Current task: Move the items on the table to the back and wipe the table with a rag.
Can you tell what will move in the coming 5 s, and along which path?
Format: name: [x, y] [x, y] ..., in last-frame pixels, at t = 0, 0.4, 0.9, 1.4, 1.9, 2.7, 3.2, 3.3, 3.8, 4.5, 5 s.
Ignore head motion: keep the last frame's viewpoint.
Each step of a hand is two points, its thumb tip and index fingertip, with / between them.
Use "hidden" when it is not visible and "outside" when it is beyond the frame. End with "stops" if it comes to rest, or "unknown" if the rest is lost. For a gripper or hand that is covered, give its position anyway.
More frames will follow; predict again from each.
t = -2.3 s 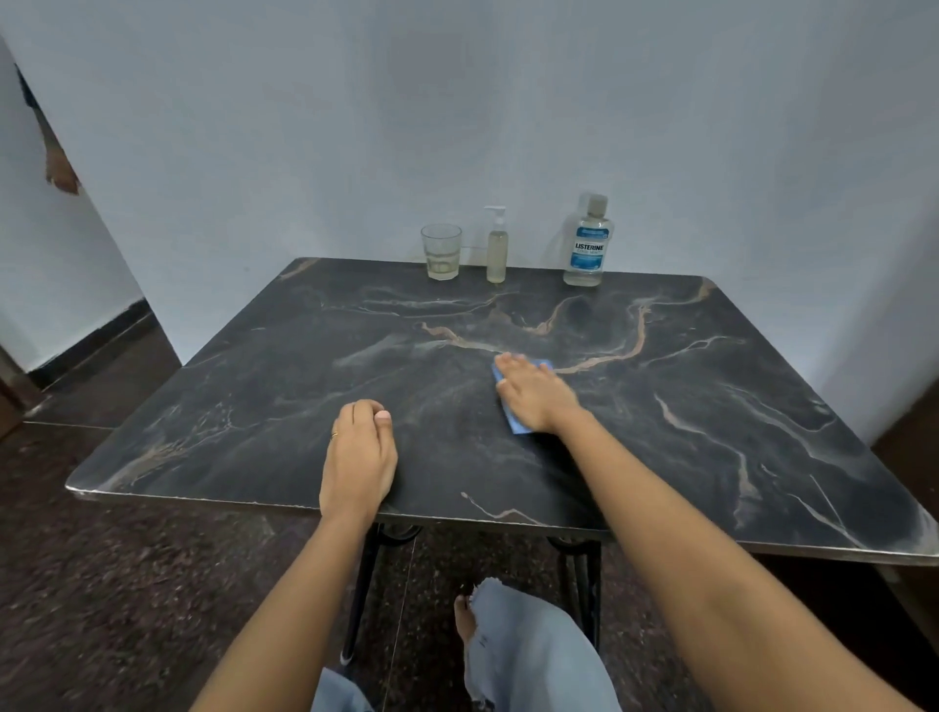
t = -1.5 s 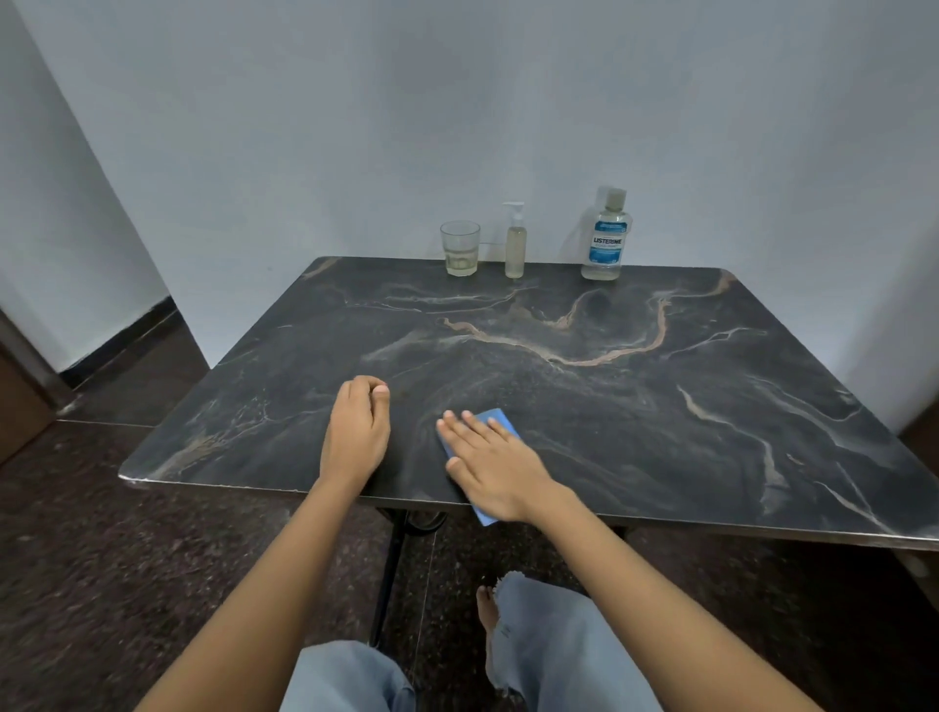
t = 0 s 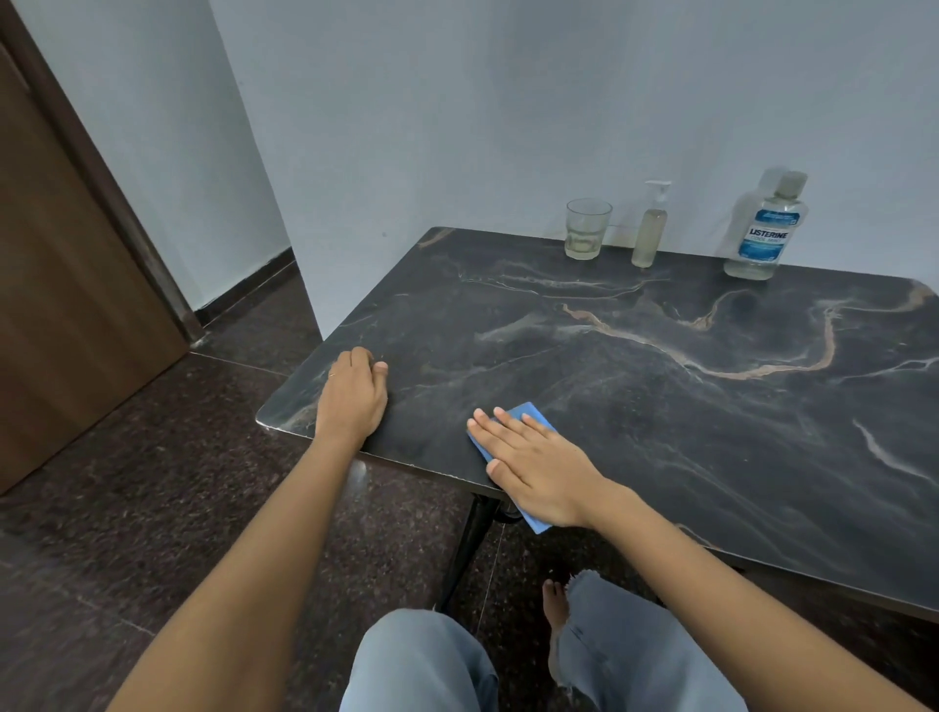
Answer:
blue folded rag: [528, 464] [440, 402] [464, 450] [412, 443] [391, 417] [327, 391] [407, 325] [439, 319] [595, 339] [508, 413] [374, 373]
left hand: [377, 363]/[369, 370] [366, 362]/[363, 371] [366, 361]/[367, 370] [330, 347]/[335, 354] [279, 368]/[285, 370] [255, 342]/[264, 344] [345, 335]/[347, 341] [354, 340]/[352, 346] [390, 359]/[385, 365] [348, 358]/[354, 363] [341, 354]/[338, 352]
right hand: [486, 453]/[470, 411] [409, 391]/[404, 362] [431, 448]/[414, 410] [371, 436]/[358, 400] [356, 414]/[344, 384] [287, 386]/[276, 367] [390, 311]/[391, 293] [418, 305]/[419, 288] [580, 327]/[583, 309] [472, 391]/[480, 358] [346, 362]/[335, 342]

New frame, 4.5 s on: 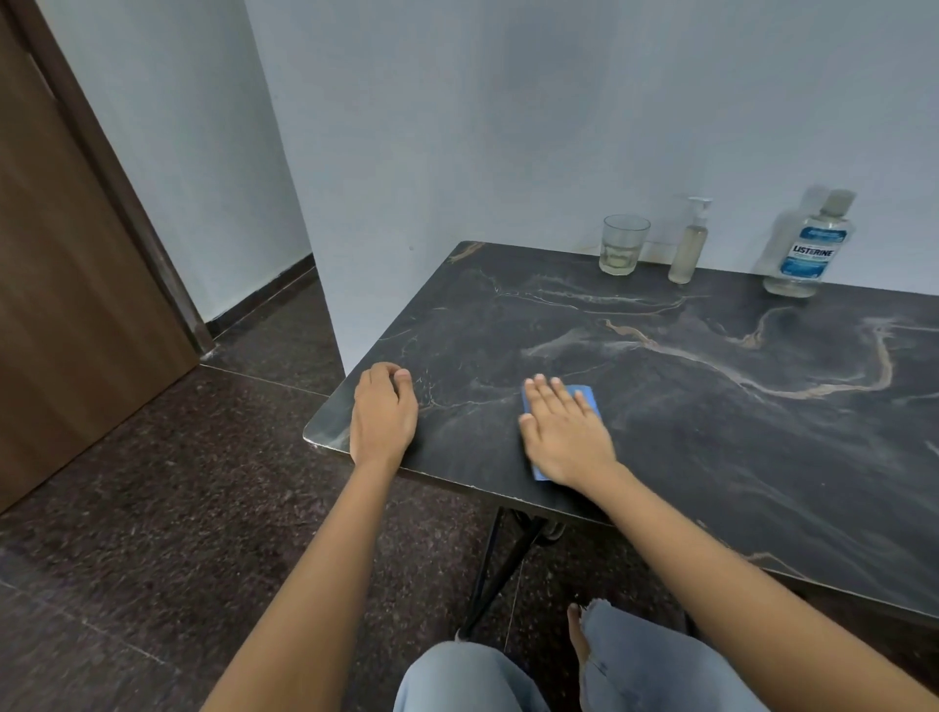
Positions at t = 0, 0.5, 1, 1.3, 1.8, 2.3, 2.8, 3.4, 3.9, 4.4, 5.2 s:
blue folded rag: [563, 432] [418, 388] [563, 373] [696, 403] [890, 507] [696, 488] [603, 454] outside outside [696, 488] [683, 360]
left hand: [398, 372]/[402, 378] [390, 368]/[384, 366] [406, 374]/[398, 374] [443, 383]/[432, 386] [560, 412]/[546, 402] [541, 399]/[540, 403] [539, 400]/[538, 407] [654, 439]/[634, 442] [655, 441]/[635, 433] [588, 397]/[573, 400] [599, 371]/[583, 366]
right hand: [527, 409]/[532, 374] [392, 377]/[378, 356] [544, 354]/[547, 331] [685, 386]/[685, 361] [860, 479]/[866, 446] [652, 454]/[666, 415] [579, 433]/[577, 398] [938, 483]/[930, 449] outside [655, 458]/[660, 415] [668, 339]/[669, 322]

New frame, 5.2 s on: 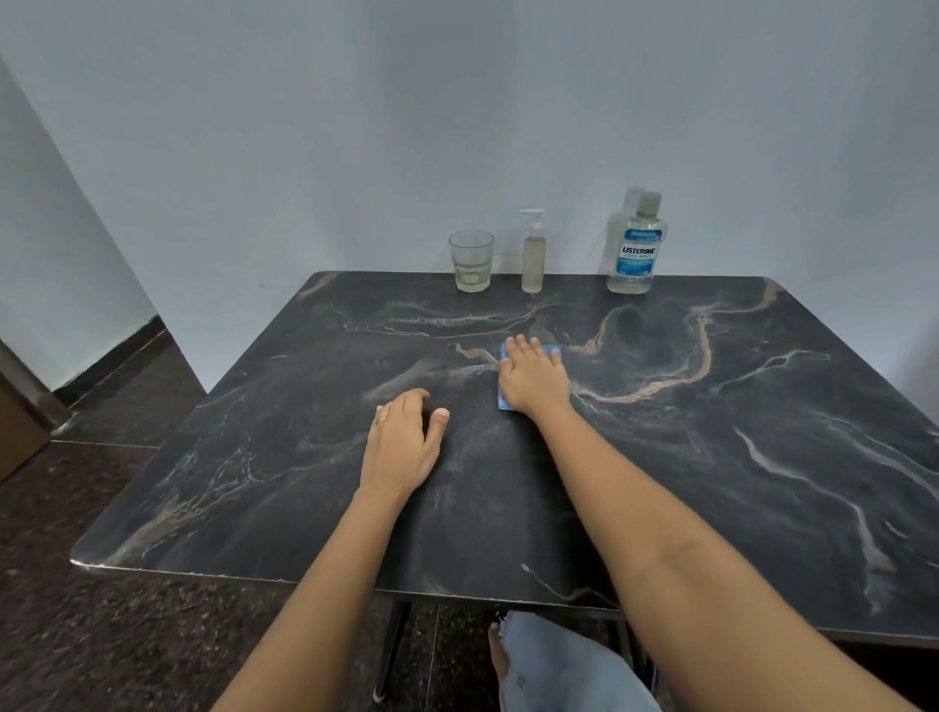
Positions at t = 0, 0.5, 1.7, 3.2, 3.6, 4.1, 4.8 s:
blue folded rag: [530, 376] [723, 414] [409, 523] outside [929, 455] [740, 379] [447, 338]
left hand: [436, 407]/[425, 401] [431, 404]/[423, 412] [295, 447]/[299, 451] [517, 438]/[495, 434] [482, 394]/[465, 397] [464, 386]/[451, 386] [286, 383]/[278, 391]
right hand: [510, 358]/[514, 338] [711, 396]/[714, 374] [354, 505]/[377, 453] outside [904, 429]/[918, 408] [705, 353]/[717, 335] [419, 325]/[432, 308]

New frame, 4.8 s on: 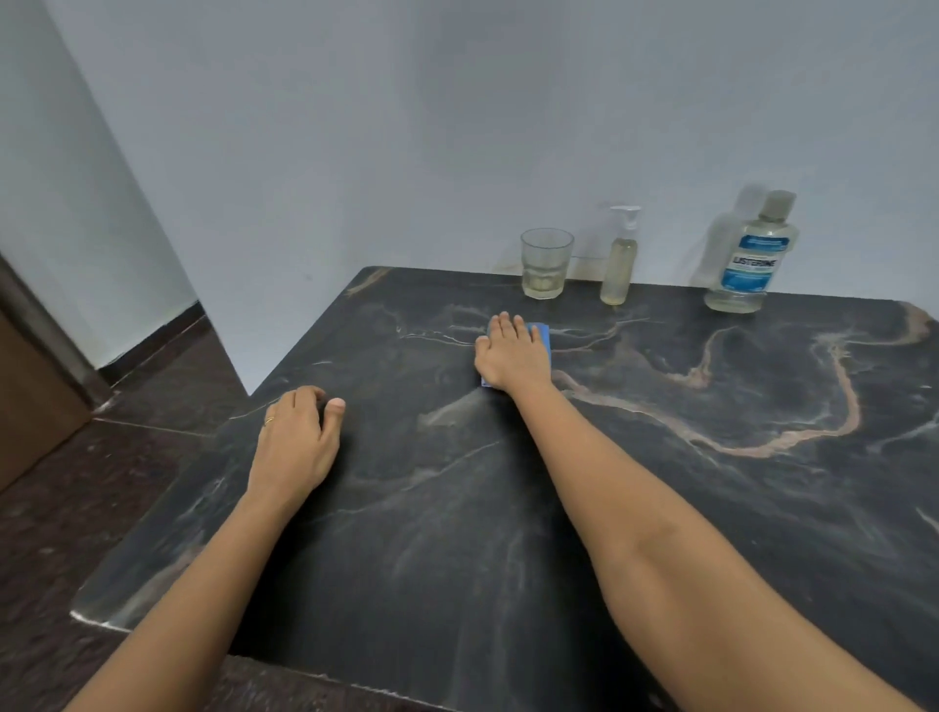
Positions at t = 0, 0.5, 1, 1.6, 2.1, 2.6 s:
blue folded rag: [516, 354] [343, 384] [215, 543] [267, 574] [420, 309] [439, 253]
left hand: [335, 399]/[324, 406] [222, 419]/[219, 426] [103, 454]/[115, 466] [195, 425]/[204, 435] [338, 363]/[341, 377] [405, 340]/[397, 350]
right hand: [487, 337]/[500, 317] [303, 383]/[300, 358] [166, 601]/[135, 539] [327, 552]/[249, 546] [446, 288]/[418, 284] [463, 252]/[448, 241]

